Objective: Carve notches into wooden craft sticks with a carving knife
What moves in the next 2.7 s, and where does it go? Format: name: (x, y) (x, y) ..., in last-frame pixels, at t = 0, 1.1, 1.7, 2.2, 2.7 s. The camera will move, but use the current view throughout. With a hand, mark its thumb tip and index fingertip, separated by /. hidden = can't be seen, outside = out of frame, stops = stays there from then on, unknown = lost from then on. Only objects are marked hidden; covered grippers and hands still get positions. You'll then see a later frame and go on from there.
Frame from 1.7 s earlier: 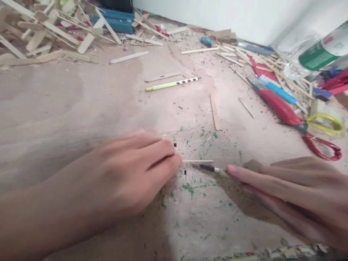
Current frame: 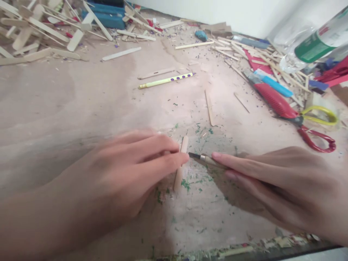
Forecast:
wooden-handled carving knife: (211, 161) (205, 175) (207, 186) (209, 181) (219, 185)
notched wooden craft stick: (182, 163) (179, 166) (188, 168) (187, 168) (187, 177)
left hand: (167, 162)/(188, 166) (165, 151)/(168, 166) (166, 157)/(164, 174) (168, 157)/(167, 173) (170, 167)/(169, 181)
right hand: (236, 172)/(208, 154) (236, 190)/(201, 167) (234, 207)/(205, 174) (241, 203)/(211, 172) (251, 199)/(217, 174)

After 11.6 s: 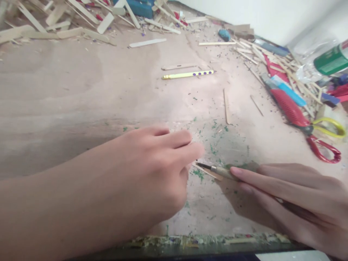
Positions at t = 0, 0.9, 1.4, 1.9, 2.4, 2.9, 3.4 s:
wooden-handled carving knife: (223, 173) (224, 172) (220, 178) (219, 182) (217, 181) stops
notched wooden craft stick: (202, 170) (200, 179) (195, 184) (193, 188) (190, 189) (187, 190) (186, 190)
left hand: (170, 178)/(165, 190) (190, 163)/(183, 177) (185, 160)/(184, 175) (194, 160)/(185, 173) (184, 154)/(183, 173) (178, 152)/(182, 169) (183, 160)/(181, 175)
right hand: (257, 184)/(225, 169) (237, 173)/(221, 171) (236, 184)/(220, 175) (239, 190)/(219, 179) (233, 186)/(216, 176) (235, 189)/(215, 178) (236, 186)/(215, 174)

